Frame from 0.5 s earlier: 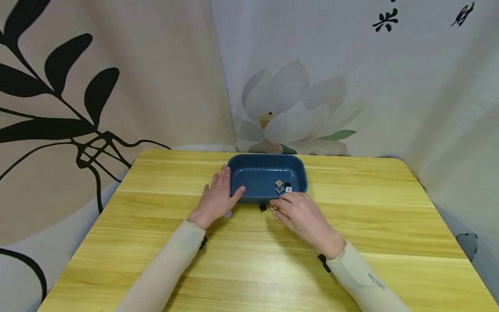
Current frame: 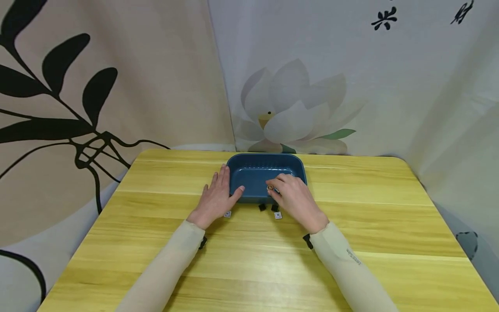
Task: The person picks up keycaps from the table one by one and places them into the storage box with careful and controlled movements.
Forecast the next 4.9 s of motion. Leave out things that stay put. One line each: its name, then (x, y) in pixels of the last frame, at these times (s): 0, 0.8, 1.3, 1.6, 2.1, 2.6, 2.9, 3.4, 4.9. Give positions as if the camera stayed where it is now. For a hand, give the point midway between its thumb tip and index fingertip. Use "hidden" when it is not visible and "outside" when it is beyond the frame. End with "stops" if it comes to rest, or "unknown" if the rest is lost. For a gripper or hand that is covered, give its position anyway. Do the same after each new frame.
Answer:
blue storage box: (267, 179) (267, 179) (267, 179) (267, 179) (266, 179) (274, 178) stops
white keycap: (228, 214) (228, 214) (228, 214) (228, 214) (228, 214) (228, 214) (228, 214) (228, 214) (238, 210)
right hand: (262, 189) (263, 182) (264, 181) (274, 169) (291, 167) (302, 168) stops

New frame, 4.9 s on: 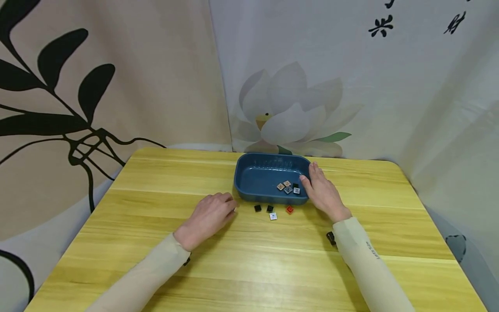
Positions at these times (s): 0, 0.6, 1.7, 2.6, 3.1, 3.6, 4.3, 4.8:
white keycap: (235, 210) (256, 197) hidden (264, 192) stops
left hand: (231, 210) (253, 198) (263, 183) (264, 185) (263, 208) (262, 220) (250, 216) (246, 218)

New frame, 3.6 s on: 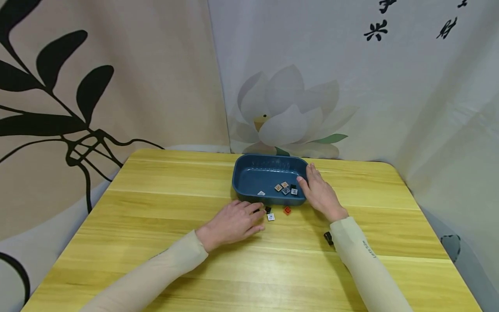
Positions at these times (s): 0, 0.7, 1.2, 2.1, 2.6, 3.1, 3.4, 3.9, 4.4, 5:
black keycap: hidden (253, 212) (252, 212) hidden hidden hidden hidden (272, 181) (272, 185) hidden
left hand: (260, 220) (248, 217) (244, 219) (260, 204) (266, 191) (271, 184) (271, 182) (271, 181) stops

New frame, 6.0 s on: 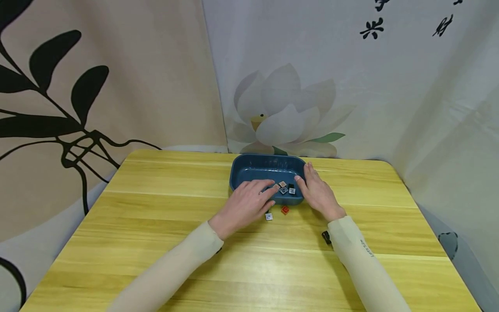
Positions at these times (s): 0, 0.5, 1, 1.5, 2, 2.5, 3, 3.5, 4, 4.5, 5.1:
black keycap: hidden hidden hidden (261, 210) (256, 212) (252, 213) (254, 201) (256, 190) (257, 179) (259, 179) (257, 183)
left hand: (272, 196) (267, 214) (265, 217) (257, 217) (250, 219) (247, 217) (255, 203) (255, 189) (255, 181) stops

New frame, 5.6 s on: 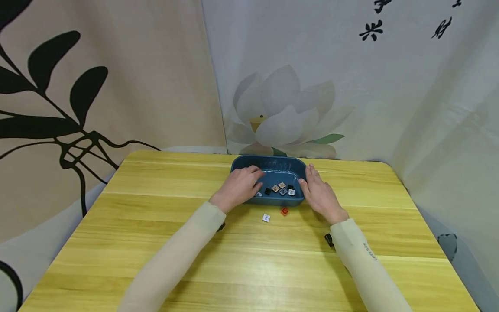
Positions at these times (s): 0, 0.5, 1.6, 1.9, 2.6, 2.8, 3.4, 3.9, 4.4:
left hand: (259, 180) (268, 194) (276, 231) (271, 230) (258, 226) (259, 225) (262, 204) (262, 188) (263, 183)

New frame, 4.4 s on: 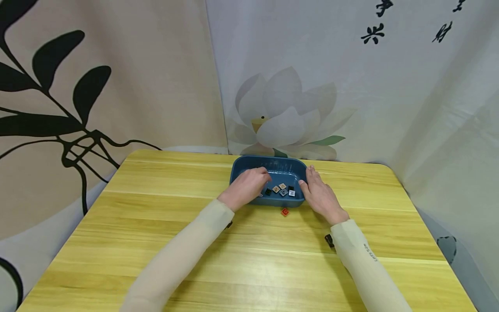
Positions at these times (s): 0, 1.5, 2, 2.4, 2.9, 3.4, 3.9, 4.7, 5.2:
left hand: (264, 183) (269, 183) (281, 197) (286, 215) (291, 232) (293, 232) (288, 228) (273, 225) (269, 224)

